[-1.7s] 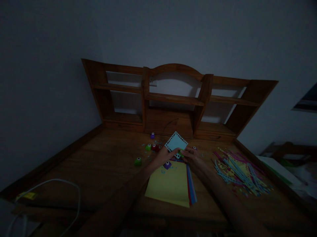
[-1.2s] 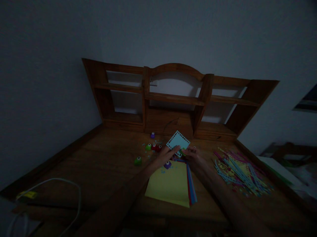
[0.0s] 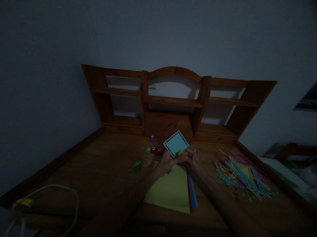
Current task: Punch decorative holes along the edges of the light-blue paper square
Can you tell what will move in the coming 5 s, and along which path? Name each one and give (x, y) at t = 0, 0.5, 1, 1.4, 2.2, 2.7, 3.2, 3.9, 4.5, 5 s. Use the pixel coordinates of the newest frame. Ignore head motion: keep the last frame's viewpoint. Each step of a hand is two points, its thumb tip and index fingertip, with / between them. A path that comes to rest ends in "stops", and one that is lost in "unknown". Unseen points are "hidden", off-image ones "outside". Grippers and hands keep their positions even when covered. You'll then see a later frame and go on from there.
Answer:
light-blue paper square: (176, 144) (175, 143) (172, 142) (173, 141) (173, 142) (172, 142) (171, 141) (168, 141) (164, 140) (164, 140)
green craft punch: (179, 153) (179, 154) (180, 156) (181, 154) (183, 154) (184, 155) (183, 155) (182, 155) (185, 150) (187, 148)
left hand: (186, 157)/(184, 154) (175, 146)/(177, 151) (172, 144)/(174, 150) (172, 144)/(175, 150) (172, 144)/(175, 151) (172, 144)/(174, 150) (170, 143)/(173, 148) (168, 141)/(174, 148) (165, 140)/(169, 147) (165, 140)/(169, 146)
right hand: (180, 155)/(179, 149) (181, 151)/(181, 156) (181, 150)/(176, 154) (183, 148)/(177, 155) (184, 148)/(178, 153) (183, 150)/(179, 155) (183, 149)/(178, 152) (182, 150)/(177, 155) (188, 146)/(183, 154) (191, 145)/(186, 146)

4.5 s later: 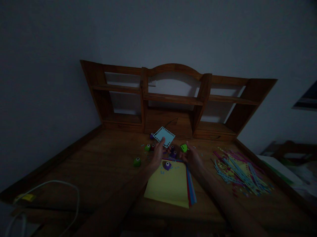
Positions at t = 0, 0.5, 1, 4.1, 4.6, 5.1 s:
light-blue paper square: (164, 137) (163, 137) (166, 136) (190, 155) (178, 144) (174, 140)
left hand: (165, 137)/(169, 144) (165, 137)/(169, 144) (167, 138)/(166, 148) (184, 157)/(183, 169) (174, 147)/(176, 161) (170, 144)/(171, 159)
right hand: (187, 143)/(182, 151) (191, 142)/(186, 144) (189, 147)/(190, 143) unknown

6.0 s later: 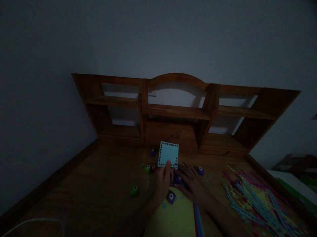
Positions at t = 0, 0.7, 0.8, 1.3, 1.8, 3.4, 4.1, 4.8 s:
light-blue paper square: (168, 155) (164, 153) (164, 152) (164, 153) (170, 157) (168, 161) (169, 161) (171, 163)
purple craft punch: hidden hidden hidden hidden (193, 161) (187, 171) stops
left hand: (169, 164)/(172, 178) (166, 160)/(169, 173) (165, 160)/(170, 173) (166, 159)/(170, 172) (170, 162)/(171, 169) (174, 168)/(174, 166) (176, 168)/(174, 173) (177, 170)/(177, 171)
right hand: (179, 186)/(175, 170) (180, 180)/(177, 173) (182, 179)/(177, 170) (186, 178)/(181, 174) (197, 166)/(195, 158) (191, 170)/(188, 161) unknown

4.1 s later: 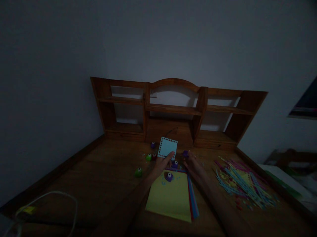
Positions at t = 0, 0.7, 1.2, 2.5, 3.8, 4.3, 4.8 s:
light-blue paper square: (167, 148) (169, 149) (172, 151) (173, 153) stops
left hand: (173, 153)/(172, 158) (174, 154)/(175, 156) (176, 156)/(175, 161) (175, 155)/(178, 160) (177, 156)/(177, 162) (177, 157)/(177, 162) (176, 157)/(178, 160)

